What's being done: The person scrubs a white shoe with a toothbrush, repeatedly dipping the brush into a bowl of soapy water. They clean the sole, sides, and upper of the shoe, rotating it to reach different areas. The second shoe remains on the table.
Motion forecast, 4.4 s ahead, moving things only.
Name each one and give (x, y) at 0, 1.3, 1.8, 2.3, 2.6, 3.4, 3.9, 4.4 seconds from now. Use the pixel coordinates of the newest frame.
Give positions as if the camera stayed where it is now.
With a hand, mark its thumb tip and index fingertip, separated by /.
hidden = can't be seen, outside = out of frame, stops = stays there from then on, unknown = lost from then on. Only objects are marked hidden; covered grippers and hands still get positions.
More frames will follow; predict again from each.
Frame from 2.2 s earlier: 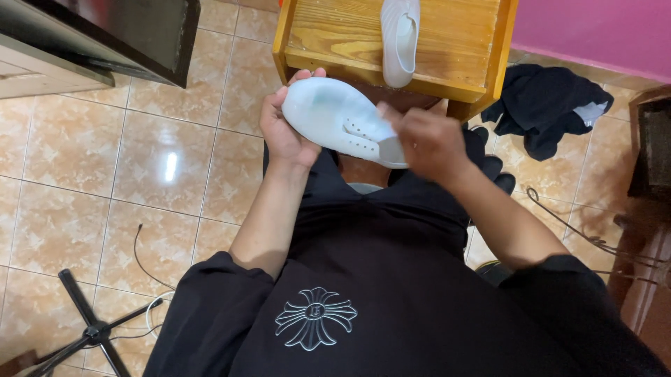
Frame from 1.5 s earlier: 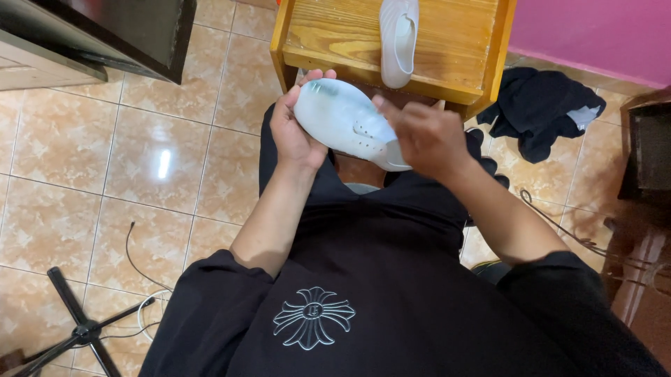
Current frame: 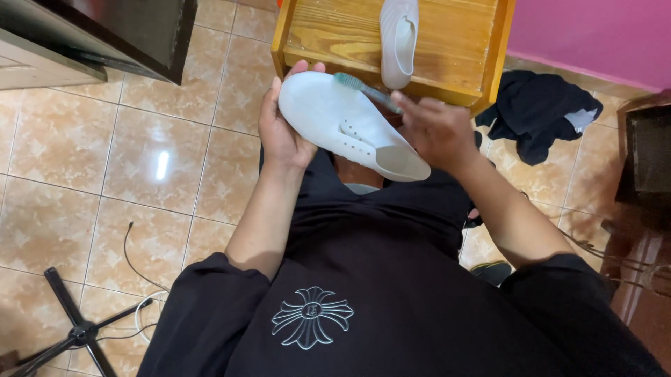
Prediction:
white studded shoe: (349, 126) (335, 124) (318, 108) (330, 117) (333, 118) (338, 114) (332, 118) (324, 125)
green toothbrush: (382, 97) (364, 108) (386, 84) (372, 123) (375, 109) (378, 124) (391, 104) (381, 99)
left hand: (274, 79)/(305, 66) (256, 70)/(284, 56) (335, 137)/(310, 93) (339, 167)/(322, 93) (338, 168)/(320, 91) (341, 157)/(315, 80) (327, 165)/(324, 98) (308, 165)/(346, 124)
right hand: (407, 114)/(396, 96) (380, 158)/(362, 120) (398, 117)/(393, 92) (406, 127)/(404, 138) (406, 125)/(404, 136) (411, 129)/(386, 120) (420, 115)/(397, 103) (413, 116)/(394, 106)

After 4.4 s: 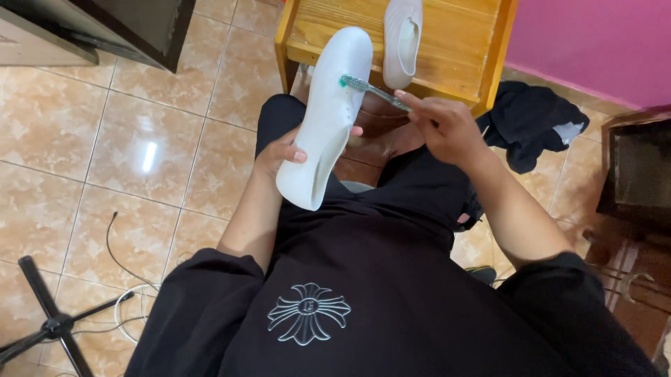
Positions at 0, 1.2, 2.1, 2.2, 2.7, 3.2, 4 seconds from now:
white studded shoe: (328, 117) (332, 114) (328, 109) (324, 105) (328, 117) (339, 129) (345, 137)
green toothbrush: (385, 95) (385, 120) (385, 121) (371, 141) (387, 129) (431, 83) (387, 141)
left hand: (310, 156)/(350, 118) (285, 129)/(361, 110) (270, 148)/(333, 132) (269, 150)/(333, 133) (269, 161)/(334, 145) (306, 134)/(379, 121) (302, 153)/(379, 134)
right hand: (415, 115)/(397, 103) (417, 141)/(399, 129) (410, 129)/(397, 120) (399, 144)/(387, 137) (422, 125)/(407, 132) (452, 105)/(441, 84) (416, 159)/(404, 143)

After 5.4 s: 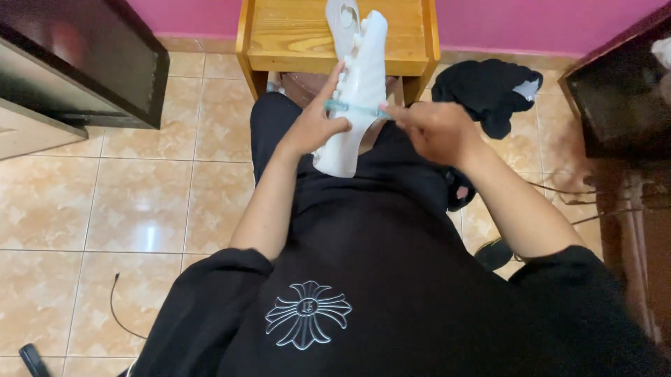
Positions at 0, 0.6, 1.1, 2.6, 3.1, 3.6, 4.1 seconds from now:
white studded shoe: (356, 96) (350, 82) (347, 79) (271, 94) (281, 97) stops
green toothbrush: (369, 111) (400, 67) (396, 62) (398, 94) (374, 44) outside outside
left hand: (346, 126)/(344, 58) (357, 113)/(321, 50) (351, 107)/(321, 54) (281, 91)/(266, 89) (293, 98)/(287, 93) stops
right hand: (409, 121)/(384, 109) (431, 92)/(414, 66) (424, 89)/(413, 66) (413, 108)/(395, 101) (385, 66)/(373, 53) outside outside

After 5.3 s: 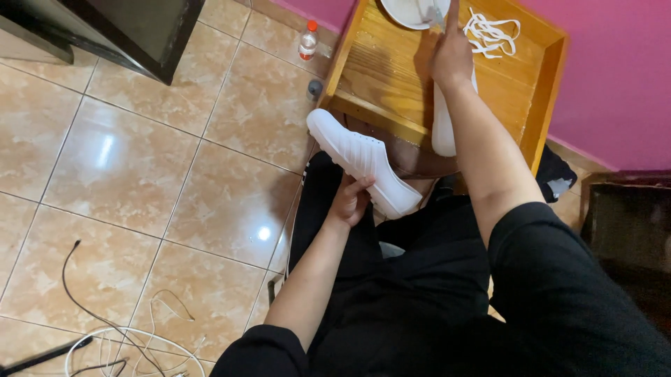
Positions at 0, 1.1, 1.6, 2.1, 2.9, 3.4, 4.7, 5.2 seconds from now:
white studded shoe: (363, 161) (366, 164) (359, 165) (339, 146) (393, 194) (380, 194) (420, 214) (426, 228)
green toothbrush: (438, 16) outside (445, 14) (476, 162) (428, 228) (448, 224) (452, 229) (460, 225)
left hand: (372, 179)/(364, 154) (364, 174)/(367, 157) (353, 168)/(367, 163) (357, 156)/(344, 140) (425, 209)/(417, 185) (406, 204)/(402, 180) (431, 221)/(433, 220) (434, 227)/(430, 239)
right hand: (442, 36)/outside (447, 46)/(457, 13) (450, 61)/(451, 22) (478, 197)/(480, 172) (432, 268)/(439, 248) (452, 264)/(460, 245) (466, 265)/(462, 245) (469, 261)/(470, 242)

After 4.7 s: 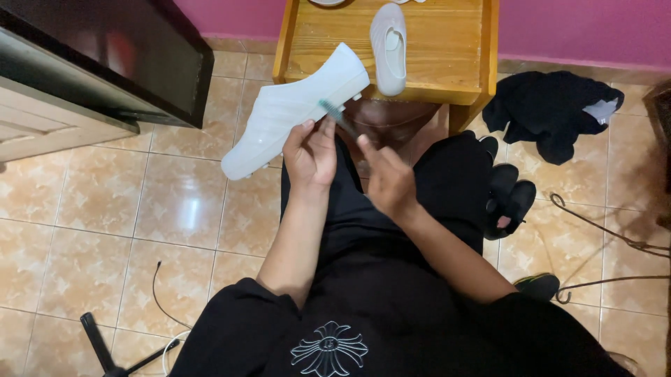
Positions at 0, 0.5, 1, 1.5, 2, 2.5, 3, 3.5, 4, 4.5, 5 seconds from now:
white studded shoe: (294, 110) (291, 114) (283, 114) (279, 113) (279, 114) (267, 120) (271, 123) (267, 127) (265, 123) (272, 121) (278, 114)
green toothbrush: (346, 126) (353, 120) (348, 117) (316, 136) (334, 120) (354, 110) (356, 108) (357, 100) (337, 121) (336, 128) (384, 98)
left hand: (310, 116)/(306, 113) (299, 113)/(299, 123) (278, 111)/(289, 108) (251, 114)/(275, 105) (238, 117)/(278, 109) (276, 109)/(277, 103) (281, 115)/(275, 101) (297, 121)/(272, 104) (292, 118)/(267, 99) (289, 119)/(274, 100) (267, 115)/(284, 110)
right hand: (377, 158)/(360, 137) (380, 154)/(366, 132) (377, 156)/(364, 131) (355, 170)/(333, 151) (373, 155)/(353, 130) (377, 152)/(369, 127) (380, 151)/(369, 126) (382, 149)/(373, 122) (368, 163)/(356, 139) (370, 162)/(353, 144) (404, 140)/(398, 118)

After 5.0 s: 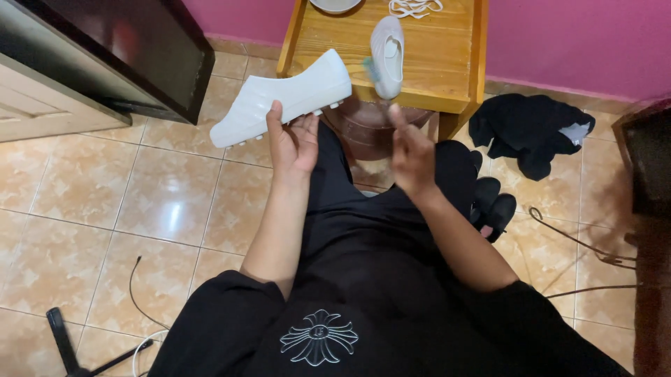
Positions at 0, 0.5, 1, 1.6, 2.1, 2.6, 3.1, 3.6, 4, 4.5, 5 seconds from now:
white studded shoe: (282, 99) (288, 100) (292, 102) (301, 106) (302, 104) (301, 108) (282, 116) (292, 119) (284, 119) (278, 122) (274, 121)
green toothbrush: (383, 91) (364, 105) (377, 96) (347, 122) (355, 110) (345, 128) (324, 147) (327, 139) (318, 168) (330, 142) (321, 168)
left hand: (272, 98)/(288, 98) (271, 99)/(292, 102) (265, 100)/(300, 96) (279, 98)/(310, 99) (280, 99)/(315, 95) (274, 105)/(328, 87) (301, 108)/(330, 84) (296, 108)/(340, 86) (293, 102)/(321, 83) (290, 106)/(319, 80) (287, 103)/(318, 78)
right hand: (399, 133)/(395, 110) (378, 146)/(375, 121) (389, 141)/(393, 114) (379, 153)/(367, 131) (382, 146)/(372, 122) (371, 156)/(361, 128) (358, 179)/(344, 159) (363, 172)/(349, 152) (355, 188)/(338, 175) (363, 175)/(349, 156) (352, 192)/(340, 176)

